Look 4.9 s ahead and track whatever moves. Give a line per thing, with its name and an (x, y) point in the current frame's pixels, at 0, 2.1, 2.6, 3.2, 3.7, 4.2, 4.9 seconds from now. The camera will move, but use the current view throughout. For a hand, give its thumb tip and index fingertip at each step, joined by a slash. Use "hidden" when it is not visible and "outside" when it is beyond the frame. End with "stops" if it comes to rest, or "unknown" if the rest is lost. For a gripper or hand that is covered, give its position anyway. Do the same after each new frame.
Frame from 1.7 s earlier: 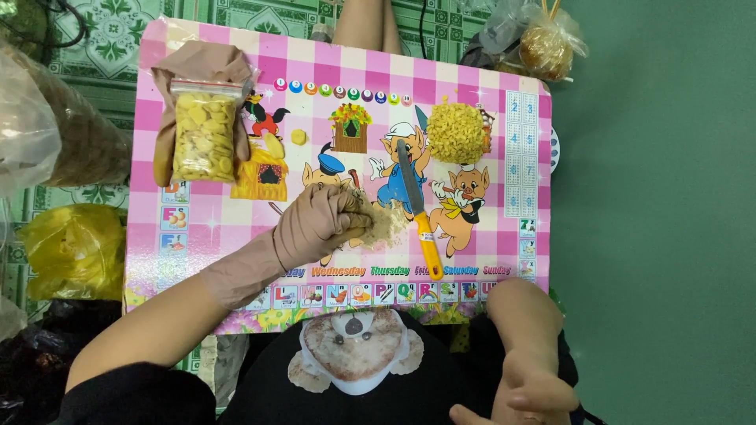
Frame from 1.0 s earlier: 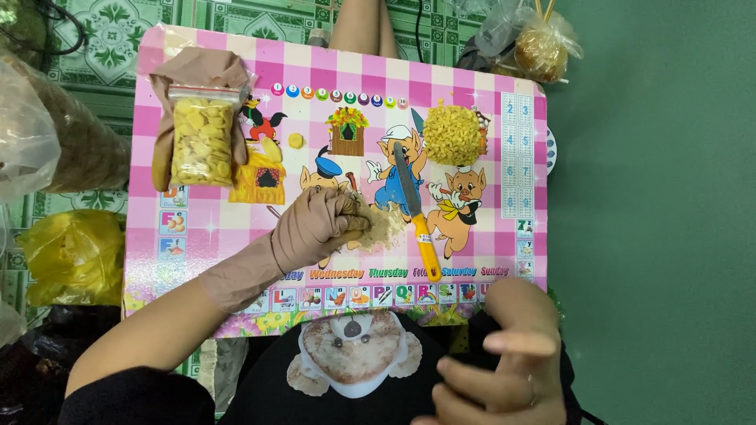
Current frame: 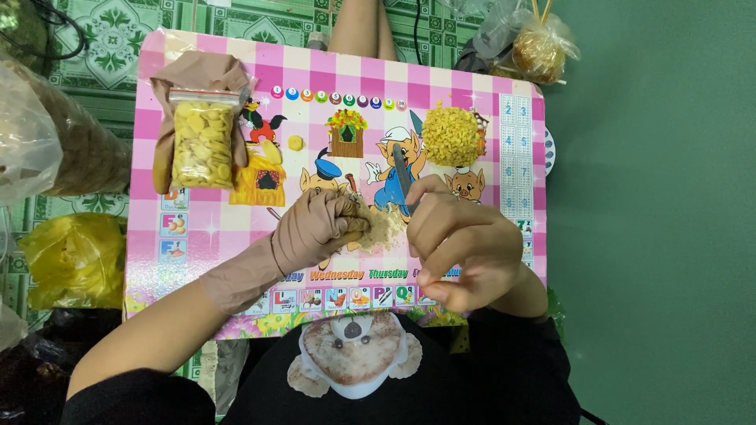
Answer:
knife with yellow handle: (409, 195) (409, 195) (409, 195) (409, 195) (397, 273) (389, 271) (389, 272)
left hand: (358, 238)/(360, 222) (357, 235)/(339, 228) (358, 236)/(361, 225) (352, 211)/(356, 217) (341, 190)/(352, 172) (361, 208)/(366, 184) (368, 209)/(367, 189)

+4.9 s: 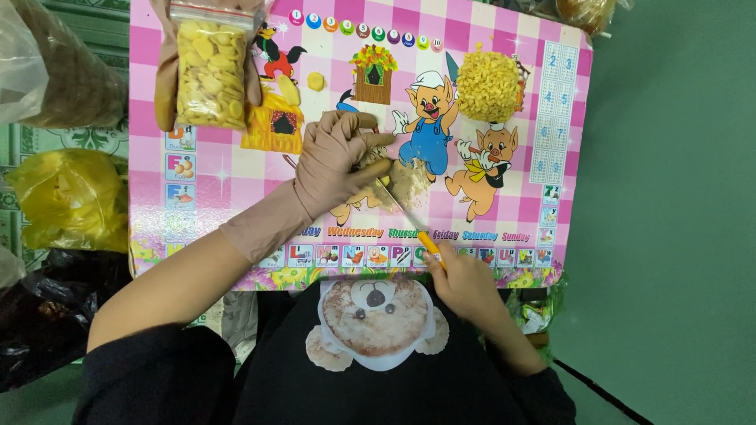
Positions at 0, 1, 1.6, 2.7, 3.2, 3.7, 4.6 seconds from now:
left hand: (391, 159)/(392, 136) (391, 170)/(394, 140) (394, 165)/(392, 156) (389, 167)/(389, 168) (395, 171)/(374, 178) (385, 177)/(375, 181) (396, 180)/(375, 178)
right hand: (430, 256)/(434, 253) (445, 256)/(436, 224) (439, 254)/(422, 218) (445, 253)/(425, 229) (446, 248)/(425, 226) (443, 250)/(423, 224) (458, 266)/(440, 236)

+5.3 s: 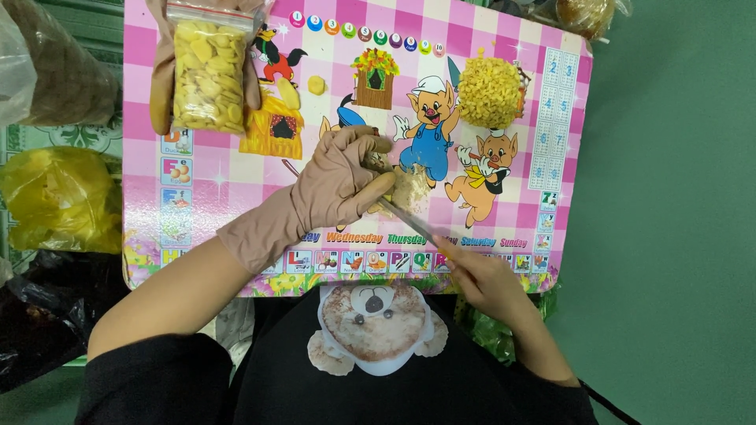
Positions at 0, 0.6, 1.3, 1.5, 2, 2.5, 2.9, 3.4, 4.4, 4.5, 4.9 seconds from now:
knife with yellow handle: (428, 233) (429, 234) (426, 234) (429, 236) (442, 224) (439, 233) (458, 222) (431, 228) (433, 225) (437, 222) (429, 225)
left hand: (405, 188)/(398, 151) (405, 185)/(399, 151) (404, 185)/(396, 155) (405, 186)/(395, 155) (399, 196)/(382, 178) (367, 199)/(378, 190) (374, 196)/(378, 175) (389, 199)/(394, 143) (389, 198)/(401, 134) (392, 197)/(400, 130) (389, 171)/(395, 128)
right hand: (453, 263)/(433, 236) (453, 264)/(436, 235) (450, 267)/(432, 238) (450, 263)/(431, 239) (473, 239)/(447, 229) (478, 251)/(449, 237) (478, 252)/(460, 228) (452, 259)/(435, 233) stops

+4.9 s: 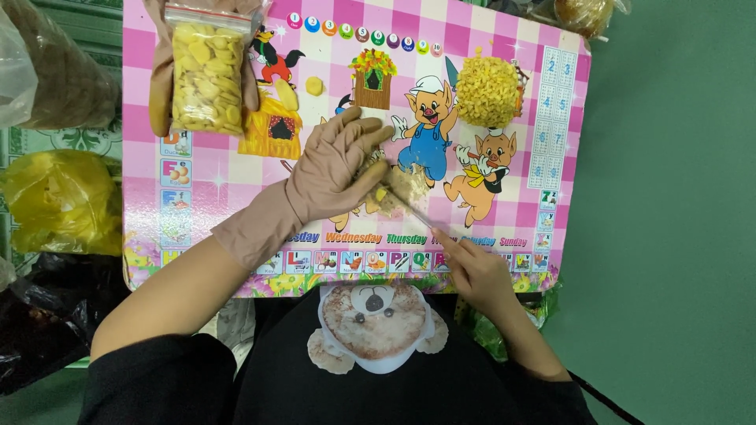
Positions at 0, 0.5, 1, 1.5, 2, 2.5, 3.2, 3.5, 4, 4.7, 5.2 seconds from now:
knife with yellow handle: (429, 224) (435, 219) (446, 215) (425, 222) (424, 225) (426, 218) (426, 220) (423, 237) (419, 234) (424, 227) (423, 226)
left hand: (388, 170)/(394, 127) (380, 157)/(395, 129) (380, 155)/(397, 137) (385, 161)/(397, 138) (384, 166)/(395, 141) (390, 163)/(402, 137) (393, 165)/(402, 140) (396, 194)/(408, 144) (380, 201)/(405, 139) (394, 212)/(409, 142) (385, 236)/(406, 148)
right hand: (449, 253)/(433, 229) (454, 249)/(439, 223) (459, 247)/(448, 221) (446, 249)/(428, 226) (446, 250)/(427, 226) (449, 243)/(427, 221) (445, 250)/(426, 219) (439, 257)/(418, 232) (435, 259)/(413, 235) (437, 259)/(425, 230) (444, 258)/(425, 230)

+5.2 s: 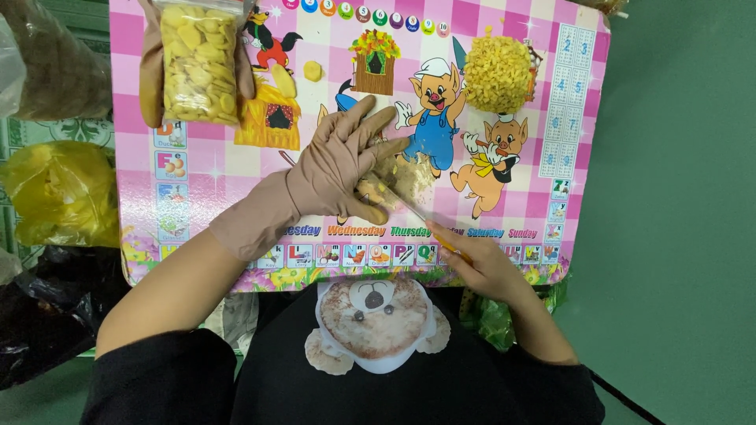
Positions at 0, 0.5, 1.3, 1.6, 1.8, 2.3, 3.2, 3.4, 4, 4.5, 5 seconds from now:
knife with yellow handle: (425, 220) (425, 217) (435, 220) (433, 219) (438, 221) (423, 228) (422, 227) (421, 228) (426, 226) (416, 229) (420, 235)
left hand: (386, 231)/(407, 138) (393, 227)/(407, 136) (396, 220)/(412, 141) (396, 217)/(412, 140) (395, 218)/(409, 138) (393, 223)/(403, 137) (399, 233)/(398, 130) (399, 232)/(399, 130) (401, 228)/(397, 129) (399, 232)/(394, 130) (397, 235)/(398, 133)
right hand: (447, 252)/(428, 223) (449, 250)/(428, 220) (460, 257)/(440, 222) (462, 241)/(442, 214) (467, 253)/(447, 222) (440, 262)/(426, 230) (441, 264)/(429, 230) (438, 263)/(425, 229) (446, 254)/(430, 218) (440, 266)/(424, 234) (447, 270)/(431, 239)

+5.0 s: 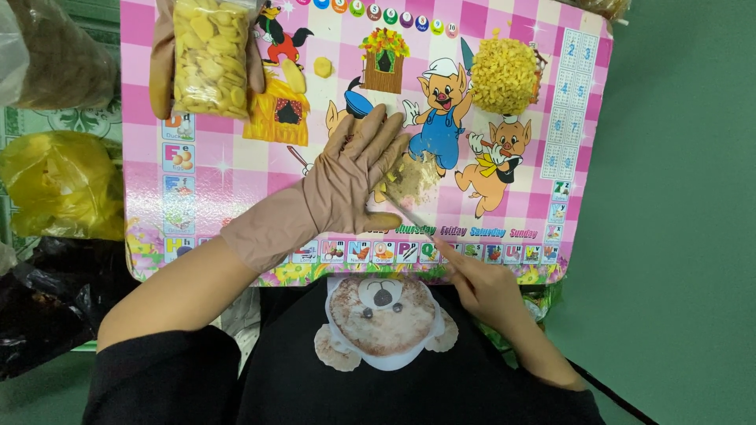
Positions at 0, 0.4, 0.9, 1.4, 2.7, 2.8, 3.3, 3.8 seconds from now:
knife with yellow handle: (425, 234) (436, 222) (439, 203) (438, 200) (434, 195) (432, 193) (440, 180) (434, 195)
left hand: (405, 233)/(408, 132) (404, 235)/(412, 132) (401, 239)/(412, 133) (404, 237)/(412, 131) (430, 235)/(438, 138) (431, 235)/(438, 140) (430, 210)/(440, 123) (416, 200)/(429, 145)
right hand: (451, 270)/(436, 238) (463, 232)/(446, 220) (463, 211)/(439, 201) (465, 210)/(440, 202) (464, 204)/(435, 193) (463, 203)/(435, 192) (462, 194)/(438, 178) (459, 209)/(437, 190)

